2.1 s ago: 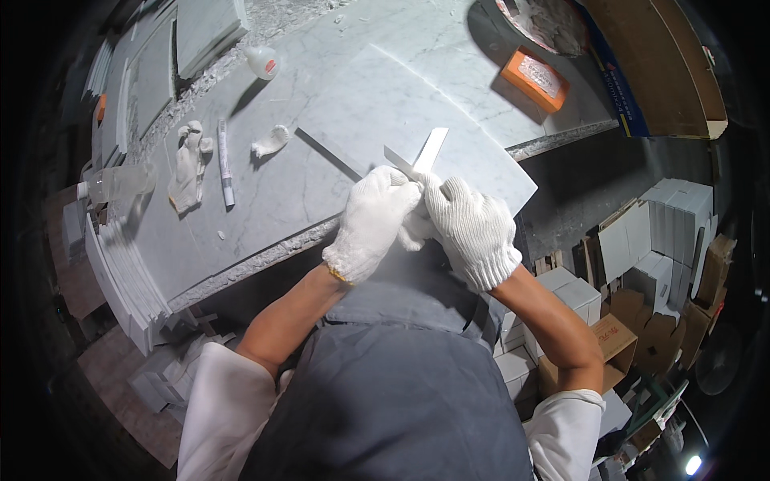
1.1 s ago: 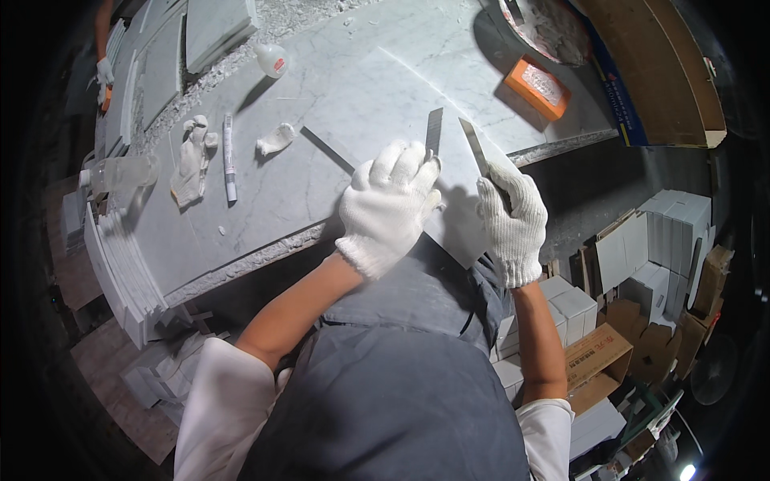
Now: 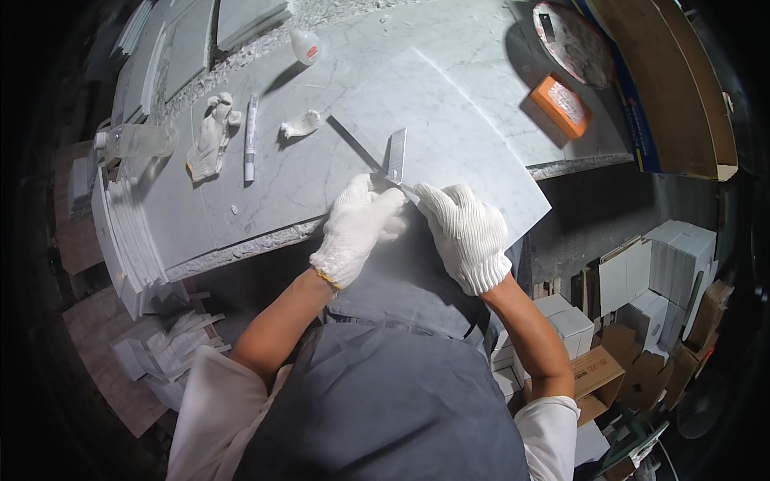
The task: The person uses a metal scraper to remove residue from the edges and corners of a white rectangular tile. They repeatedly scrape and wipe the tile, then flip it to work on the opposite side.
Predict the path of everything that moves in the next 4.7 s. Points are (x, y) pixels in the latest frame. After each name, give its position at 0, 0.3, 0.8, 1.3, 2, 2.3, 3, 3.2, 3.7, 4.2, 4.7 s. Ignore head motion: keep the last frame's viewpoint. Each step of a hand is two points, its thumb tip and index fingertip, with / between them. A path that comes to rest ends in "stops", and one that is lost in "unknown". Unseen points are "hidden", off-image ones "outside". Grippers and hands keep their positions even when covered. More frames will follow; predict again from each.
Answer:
metal scraper blade: (396, 158) (399, 161) (392, 158) (395, 156) (382, 148) (391, 149) (413, 166) (414, 155) (421, 147) (418, 170) (453, 157)
metal scraper blade: (405, 190) (395, 190) (386, 179) (387, 177) (378, 171) (388, 173) (426, 155) (402, 168) (468, 114) (452, 37) (584, 192)
left hand: (401, 190)/(394, 188) (391, 193)/(393, 199) (393, 192)/(388, 203) (389, 188)/(385, 199) (380, 179)/(376, 193) (389, 180)/(386, 193) (402, 189)/(403, 201) (404, 185)/(405, 195) (395, 168)/(390, 152) (364, 180)/(382, 157) (405, 162)/(411, 151)
right hand: (426, 210)/(422, 190) (427, 222)/(412, 199) (414, 210)/(406, 193) (410, 211)/(406, 195) (404, 197)/(407, 193) (408, 204)/(409, 195) (440, 181)/(438, 153) (434, 195)/(414, 166) (485, 146)/(484, 121) (461, 47)/(461, 43) (581, 204)/(571, 200)

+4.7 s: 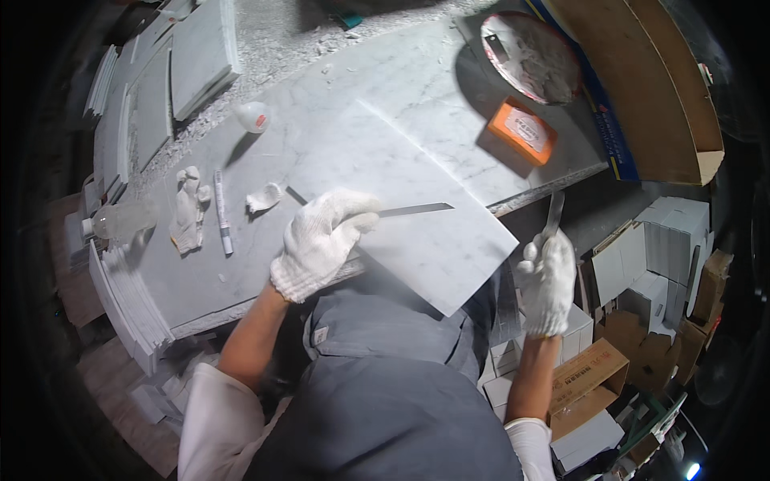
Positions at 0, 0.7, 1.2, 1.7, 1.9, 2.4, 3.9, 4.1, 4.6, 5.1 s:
white rectangular marble tile: (403, 202) (403, 204) (407, 223) (400, 212) (398, 213) (397, 217) (394, 210) (394, 202) stops
metal scraper blade: (411, 210) (439, 193) hidden hidden hidden hidden hidden hidden (359, 268) (350, 188)
metal scraper blade: (555, 216) (513, 242) (467, 268) (461, 250) (461, 252) (462, 250) (451, 261) (463, 250) (465, 251) (468, 242)
left hand: (364, 224)/(370, 210) (389, 188)/(408, 169) (396, 201)/(411, 187) (390, 195)/(392, 174) (393, 198)/(407, 169) (381, 192)/(424, 174) (429, 266)/(423, 263) (391, 281)/(385, 275) (366, 291)/(357, 229) (360, 213)/(341, 140)
right hand: (552, 231)/(542, 226) (512, 244)/(505, 222) (491, 268)/(495, 248) (477, 236)/(494, 231) (480, 240)/(487, 234) (481, 238)/(499, 227) (479, 249)/(486, 240) (491, 247)/(495, 228) (493, 249)/(499, 227) (496, 236)/(502, 224)

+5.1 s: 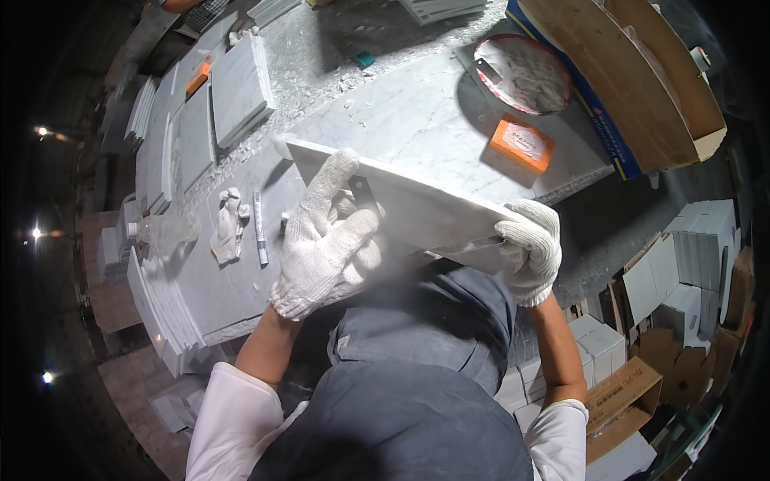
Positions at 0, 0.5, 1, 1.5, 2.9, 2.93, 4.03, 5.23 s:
white rectangular marble tile: (401, 208) (401, 207) (402, 208) (401, 209) (400, 223) (398, 223) (388, 221) (396, 230)
metal scraper blade: (363, 197) (397, 211) (397, 213) (398, 215) hidden hidden hidden hidden
metal scraper blade: (470, 244) (471, 242) (474, 235) (471, 243) (442, 273) (432, 269) hidden (504, 316)
left hand: (370, 216)/(356, 160) (379, 198)/(348, 159) (378, 212)/(370, 182) (363, 224)/(365, 198) (396, 228)/(410, 212) (396, 230)/(409, 215) (406, 252)/(416, 220) (399, 277)/(411, 254)
right hand: (496, 237)/(501, 226) (498, 238)/(499, 221) (498, 236)/(501, 217) (497, 238)/(499, 223) (486, 263)/(485, 243) (483, 261)/(481, 241) (463, 270)/(462, 247) (535, 292)/(529, 274)

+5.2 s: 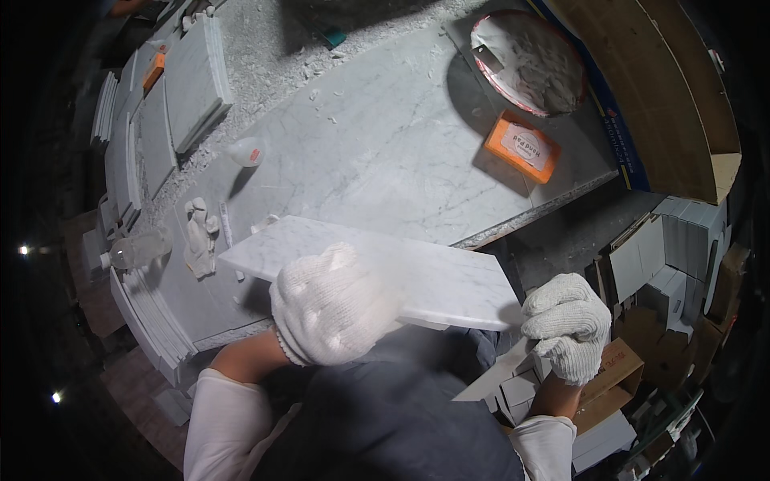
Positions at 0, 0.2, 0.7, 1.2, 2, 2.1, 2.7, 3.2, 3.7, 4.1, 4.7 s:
white rectangular marble tile: (377, 273) (375, 271) (375, 270) (373, 266) (382, 262) (387, 266) (389, 264) (386, 268) (380, 270) stops
metal scraper blade: (493, 375) (486, 367) (452, 360) (462, 349) (481, 326) (492, 300) (531, 176) (542, 118) (494, 279) (468, 299) (470, 293)
left hand: (382, 316)/(394, 295) (384, 313)/(396, 292) (376, 310)/(397, 285) (374, 311)/(395, 282) (385, 307)/(397, 275) (389, 308)/(401, 276) (392, 310)/(401, 278) (382, 310)/(395, 281) (390, 302)/(403, 278) stops
right hand: (528, 354)/(523, 329) (525, 361)/(520, 333) (469, 357)/(474, 335) (456, 346)/(444, 336) (542, 303)/(539, 275) (603, 219)/(595, 194) (557, 110)/(555, 97) (571, 130)/(567, 120) (543, 290)/(537, 266) (503, 321)/(511, 288) (511, 301)/(514, 270)

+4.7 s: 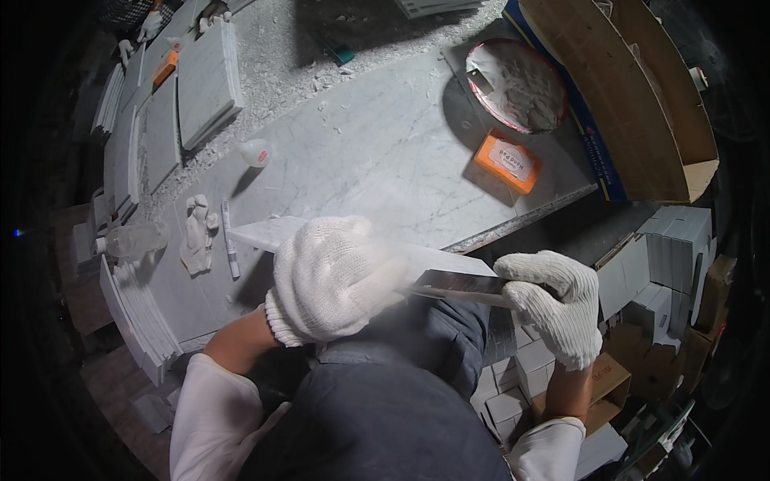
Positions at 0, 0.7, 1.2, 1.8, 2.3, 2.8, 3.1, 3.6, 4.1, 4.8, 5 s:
white rectangular marble tile: (375, 262) (377, 263) (377, 262) (378, 261) (379, 261) (380, 262) (377, 260) (368, 253) (353, 257) (363, 258) (364, 260)
metal scraper blade: (461, 284) (473, 280) (445, 281) (463, 288) (474, 294) (561, 137) (550, 112) (549, 116) stops
small white glue bottle with red label: (254, 153) (254, 153) (254, 153) (254, 153) (254, 153) (254, 153) (254, 153) (254, 153) (254, 153) (507, 185) (530, 297)
right hand: (499, 289)/(500, 264) (514, 281)/(507, 260) (486, 283)/(482, 260) (502, 294)/(500, 269) (508, 297)/(509, 274) (590, 160)/(589, 152) (570, 120)/(572, 109) (489, 112)/(492, 62) (290, 159)/(276, 129) (482, 226)/(488, 142) (517, 336)/(527, 258)

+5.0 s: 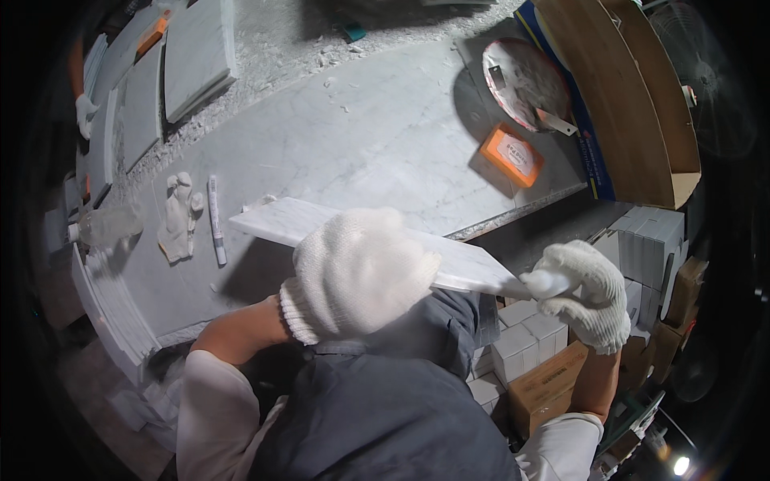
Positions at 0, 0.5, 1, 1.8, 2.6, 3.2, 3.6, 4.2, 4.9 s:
small white glue bottle with red label: (544, 284) (510, 301) (498, 304) (494, 304) (506, 306) (504, 304) (505, 303) (555, 289) hidden
left hand: (412, 286)/(426, 266) (404, 298)/(421, 269) (402, 304)/(420, 272) (402, 302)/(423, 272) (401, 297)/(425, 270) (404, 303)/(421, 270) (401, 305)/(419, 271) (403, 296)/(419, 263) (403, 275)/(417, 249)
right hand: (532, 320)/(541, 248) (511, 339)/(513, 278) (500, 342)/(497, 290) (493, 342)/(491, 292) (507, 337)/(507, 285) (505, 339)/(504, 289) (505, 335)/(505, 285) (572, 329)/(555, 229) (567, 172)/(580, 170)

